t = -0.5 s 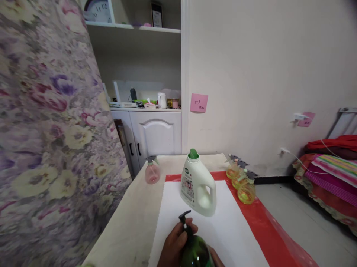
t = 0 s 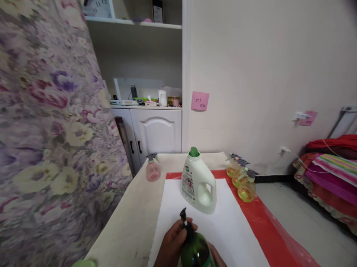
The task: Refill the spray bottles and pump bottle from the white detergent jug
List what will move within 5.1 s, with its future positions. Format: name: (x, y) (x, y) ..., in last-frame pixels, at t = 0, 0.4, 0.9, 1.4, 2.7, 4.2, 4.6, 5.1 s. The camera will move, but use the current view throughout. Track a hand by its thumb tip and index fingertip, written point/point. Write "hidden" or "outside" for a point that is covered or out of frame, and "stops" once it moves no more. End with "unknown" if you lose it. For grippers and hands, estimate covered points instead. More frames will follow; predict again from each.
dark green pump bottle: (196, 252) (196, 255) (196, 258) (200, 253) (192, 240) (191, 230) (190, 234) (187, 243)
black pump head: (186, 222) (175, 220) (159, 215) (141, 207) (163, 209) (156, 212) stops
white detergent jug: (197, 183) (197, 183) (197, 183) (197, 183) (197, 183) (195, 183) (208, 186) (229, 230)
left hand: (186, 228)/(190, 221) (177, 222)/(176, 216) (161, 217)/(161, 210) (143, 208)/(143, 203) (156, 217)/(162, 209) (198, 243)/(199, 222) (194, 244)/(196, 219) (193, 243)/(194, 221)

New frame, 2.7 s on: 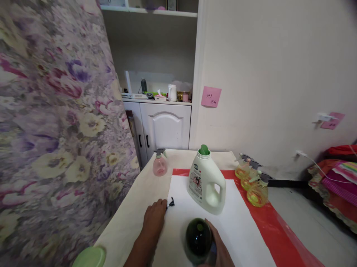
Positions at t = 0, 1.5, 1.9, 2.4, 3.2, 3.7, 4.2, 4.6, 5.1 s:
dark green pump bottle: (199, 239) (198, 229) (198, 234) (194, 243) (195, 248) stops
white detergent jug: (206, 182) (203, 181) (219, 186) (245, 238) (248, 244) stops
left hand: (163, 212)/(168, 204) (205, 244)/(206, 222) (202, 245)/(204, 219) (202, 244)/(202, 220) (205, 237)/(206, 223) stops
right hand: outside/(206, 221) (211, 180)/(217, 190) (230, 180)/(239, 194) (265, 238)/(264, 240) (268, 257)/(266, 246) (266, 255)/(270, 246) (265, 252)/(271, 241) stops

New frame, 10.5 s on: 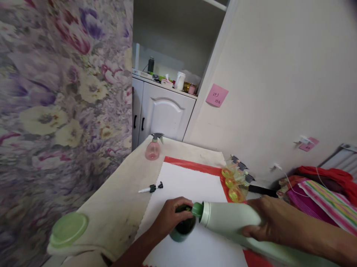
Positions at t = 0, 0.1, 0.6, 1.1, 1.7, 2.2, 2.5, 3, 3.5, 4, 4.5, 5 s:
white detergent jug: (235, 224) (235, 224) (235, 224) (235, 224) (235, 224) (235, 224) (236, 224) (236, 224) (236, 224) (237, 231) (242, 225) (205, 175)
right hand: (247, 230)/(253, 224) (246, 230)/(254, 224) (247, 231)/(252, 223) (247, 231)/(252, 222) (245, 231)/(251, 223) (244, 231)/(251, 222) (245, 231)/(251, 223) (245, 230)/(252, 224) (245, 230)/(252, 224) (246, 235)/(252, 234) (250, 214)/(250, 219) (219, 174)/(219, 188)

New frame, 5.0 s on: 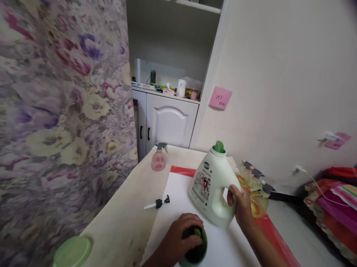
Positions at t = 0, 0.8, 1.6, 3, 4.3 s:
dark green pump bottle: (193, 245) (193, 244) (198, 252) (207, 256) (211, 263)
black pump head: (159, 202) (159, 202) (166, 198) (208, 229) (210, 238)
left hand: (202, 242)/(204, 229) (177, 218)/(180, 207) (161, 206)/(163, 202) (207, 246)/(206, 232) (211, 247)/(205, 230)
right hand: (231, 185)/(232, 202) (228, 224)/(231, 214) outside/(203, 229) outside/(204, 229) outside/(205, 232)

